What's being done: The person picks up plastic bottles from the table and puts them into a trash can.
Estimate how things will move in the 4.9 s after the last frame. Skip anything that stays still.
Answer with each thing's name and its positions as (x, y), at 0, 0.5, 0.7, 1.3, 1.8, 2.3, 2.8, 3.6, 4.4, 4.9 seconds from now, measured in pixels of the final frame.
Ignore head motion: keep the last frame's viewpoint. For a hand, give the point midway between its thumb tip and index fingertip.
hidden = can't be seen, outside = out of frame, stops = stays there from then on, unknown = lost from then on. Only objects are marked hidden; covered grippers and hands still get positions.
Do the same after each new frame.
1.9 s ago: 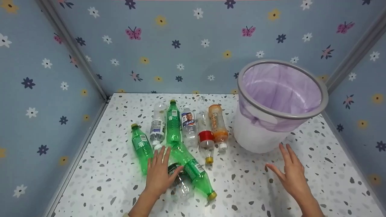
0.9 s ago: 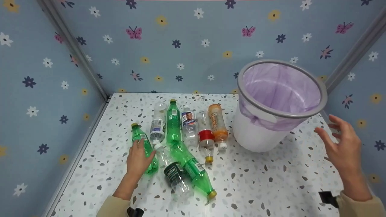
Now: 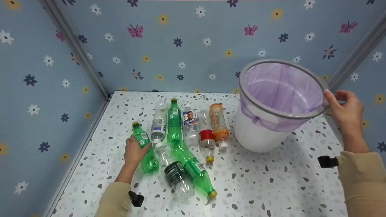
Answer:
green plastic bottle with yellow cap: (145, 148) (145, 148) (145, 148) (145, 148) (144, 147) (146, 142) (154, 131) (175, 104) (210, 79) (240, 71)
left hand: (137, 136) (134, 138) (135, 139) (137, 141) (137, 139) (138, 132) (147, 122) (171, 96) (207, 71) (237, 63)

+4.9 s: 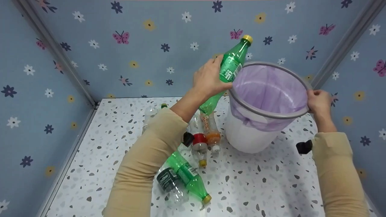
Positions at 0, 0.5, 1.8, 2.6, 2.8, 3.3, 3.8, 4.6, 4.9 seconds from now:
green plastic bottle with yellow cap: (227, 75) (257, 68) (264, 89) (261, 102) stops
left hand: (224, 67) (255, 65) (270, 86) (267, 86) (265, 83) (249, 77) (219, 83) (186, 119) (178, 135)

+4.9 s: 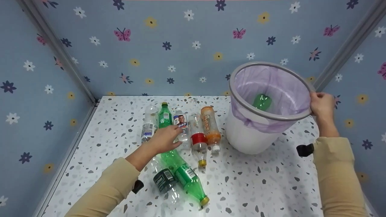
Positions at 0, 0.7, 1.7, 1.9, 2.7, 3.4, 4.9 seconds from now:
clear bottle with dark green label: (164, 179) (164, 179) (165, 179) (166, 179) (167, 175) (174, 163) (220, 124)
left hand: (178, 135) (165, 164) (162, 174) (161, 174) (162, 173) (166, 159) (207, 121)

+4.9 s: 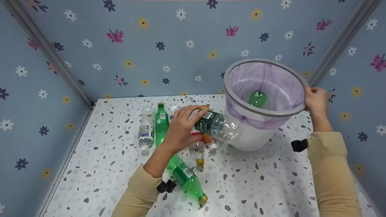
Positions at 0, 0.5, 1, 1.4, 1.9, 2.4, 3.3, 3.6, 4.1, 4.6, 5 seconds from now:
clear bottle with dark green label: (207, 122) (226, 107) (248, 92) (259, 85) (264, 86) (264, 88) (247, 95) hidden hidden hidden hidden
left hand: (202, 119) (219, 104) (240, 88) (253, 80) (258, 75) (259, 77) (261, 83) (258, 84) (244, 91) (228, 100) (212, 115)

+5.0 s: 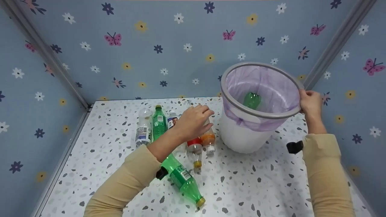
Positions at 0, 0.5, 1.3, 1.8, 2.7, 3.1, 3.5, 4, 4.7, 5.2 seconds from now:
green plastic bottle with yellow cap: (180, 176) (180, 176) (180, 176) (181, 177) (181, 176) (180, 176) (179, 169) (176, 160) (175, 147) (180, 136)
left hand: (209, 117) (198, 138) (183, 170) (179, 174) (177, 174) (177, 173) (177, 167) (176, 158) (177, 144) (180, 135)

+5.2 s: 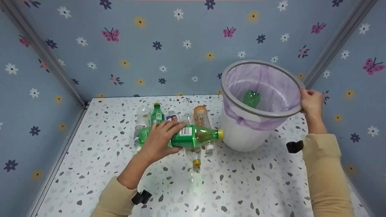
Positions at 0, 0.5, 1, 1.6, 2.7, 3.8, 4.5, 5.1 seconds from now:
green plastic bottle with yellow cap: (180, 136) (191, 118) (209, 98) (233, 81) (273, 72) (275, 88) (250, 89) (250, 89)
left hand: (180, 133) (191, 115) (209, 95) (234, 79) (271, 70) (267, 83) (249, 72) (208, 75)

